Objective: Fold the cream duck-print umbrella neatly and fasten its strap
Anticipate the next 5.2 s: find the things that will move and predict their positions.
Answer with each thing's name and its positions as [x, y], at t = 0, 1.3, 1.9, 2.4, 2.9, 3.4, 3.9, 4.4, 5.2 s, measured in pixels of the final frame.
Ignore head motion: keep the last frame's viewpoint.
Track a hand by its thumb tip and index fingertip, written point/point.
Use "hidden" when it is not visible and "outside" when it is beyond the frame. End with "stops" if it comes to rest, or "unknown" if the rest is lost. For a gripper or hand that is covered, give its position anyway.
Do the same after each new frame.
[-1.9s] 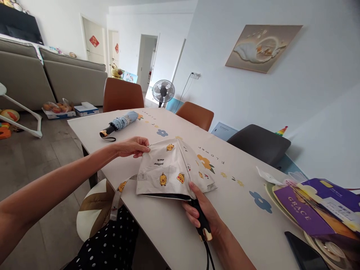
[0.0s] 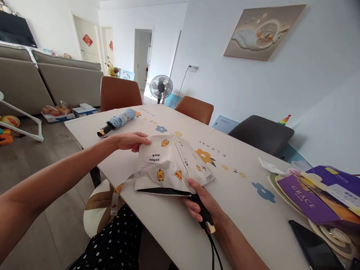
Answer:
cream duck-print umbrella: [178, 170] [193, 171] [189, 168] [187, 175] [189, 180] [194, 172] [205, 164] [195, 165] [192, 164]
right hand: [187, 178]/[178, 189] [184, 189]/[191, 199] [181, 183]/[176, 181] [177, 184]/[178, 191] [179, 184]/[178, 189] [187, 178]/[187, 187] [209, 167]/[204, 180] [196, 174]/[196, 182] [198, 175]/[198, 182]

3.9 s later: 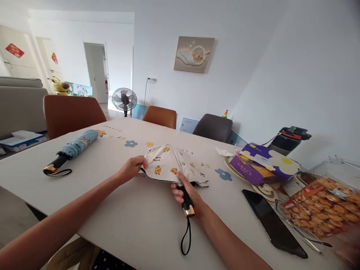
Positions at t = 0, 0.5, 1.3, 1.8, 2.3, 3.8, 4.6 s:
cream duck-print umbrella: [174, 169] [167, 172] [164, 172] [170, 172] [177, 172] [172, 180] [170, 176]
left hand: [141, 167]/[145, 170] [140, 157]/[142, 153] [140, 151]/[139, 155] [136, 152]/[135, 149] unknown
right hand: [178, 170]/[176, 184] [168, 181]/[171, 188] [170, 181]/[171, 187] [170, 180]/[170, 186] [166, 185]/[168, 188] [162, 193]/[162, 193] [165, 191]/[163, 192]

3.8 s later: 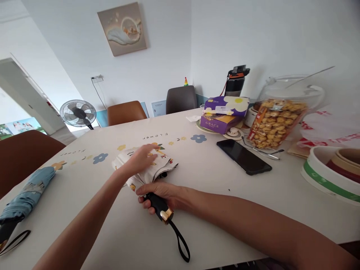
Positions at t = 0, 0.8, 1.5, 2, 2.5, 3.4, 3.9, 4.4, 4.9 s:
cream duck-print umbrella: [145, 174] [137, 173] [137, 174] [136, 176] [142, 175] [143, 175] [142, 176] [145, 177] [146, 172]
left hand: [155, 155]/[158, 150] [109, 147]/[115, 143] [90, 210]/[93, 209] [105, 184]/[112, 175] [132, 159]/[118, 152] [131, 156]/[140, 156] [113, 161]/[107, 157] [164, 158]/[164, 157] [143, 142]/[148, 139]
right hand: [138, 194]/[139, 193] [138, 191]/[140, 191] [140, 182]/[142, 184] [137, 189]/[138, 190] [135, 199]/[141, 198] [136, 196]/[136, 197] [137, 194]/[138, 195] [136, 193]/[139, 195] [137, 190]/[141, 191]

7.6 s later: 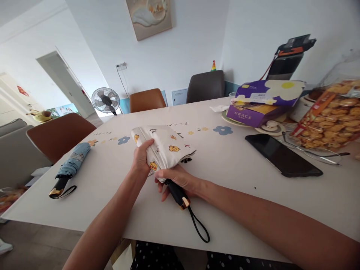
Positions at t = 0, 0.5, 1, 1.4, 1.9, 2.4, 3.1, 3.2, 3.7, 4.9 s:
cream duck-print umbrella: [162, 154] [160, 160] [159, 161] [169, 156] [172, 158] [174, 154] [165, 152] [165, 153] [162, 150] [165, 153]
left hand: [154, 140]/[155, 139] [144, 138]/[148, 138] [143, 140]/[144, 141] [153, 137]/[144, 134] [194, 151]/[198, 149] [172, 124]/[176, 121] [128, 155]/[130, 152] [127, 156]/[129, 153] [123, 155]/[124, 157] unknown
right hand: [156, 174]/[156, 173] [156, 179]/[158, 177] [156, 179]/[154, 174] [158, 173]/[161, 172] [160, 170]/[163, 171] [160, 169]/[164, 170] [167, 154]/[163, 162] [171, 150]/[164, 165] [161, 163]/[166, 165] [163, 173]/[170, 177]

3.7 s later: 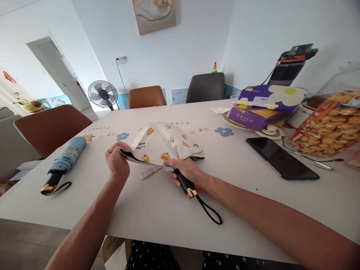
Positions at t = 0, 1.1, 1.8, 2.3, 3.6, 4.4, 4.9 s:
cream duck-print umbrella: [166, 149] [169, 151] [163, 153] [160, 157] [163, 163] [160, 160] [153, 164]
right hand: [165, 162]/[170, 163] [166, 172]/[174, 176] [158, 174]/[159, 174] [156, 172]/[158, 176] [155, 173]/[159, 177] [159, 167]/[160, 177] [159, 166]/[162, 173]

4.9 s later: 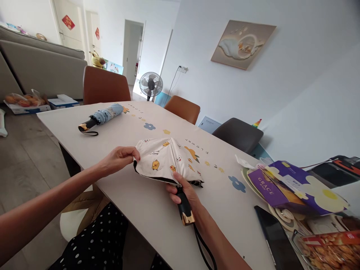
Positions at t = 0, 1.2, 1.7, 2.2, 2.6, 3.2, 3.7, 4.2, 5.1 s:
cream duck-print umbrella: [170, 165] [171, 162] [171, 165] [176, 167] [177, 170] [184, 169] [182, 166] [183, 164] [171, 167]
left hand: [132, 160]/[137, 163] [169, 179]/[166, 180] [171, 180]/[166, 180] [167, 164]/[169, 161] [178, 152]/[169, 137] [184, 150]/[180, 147] [188, 154]/[188, 154] [185, 151]/[186, 150] [158, 126]/[157, 128]
right hand: [174, 170]/[170, 178] [170, 179]/[165, 181] [168, 184]/[166, 185] [169, 179]/[168, 183] [168, 184]/[170, 192] [176, 176]/[176, 185] [172, 179]/[174, 189] [170, 177]/[168, 185] [161, 187]/[165, 193]

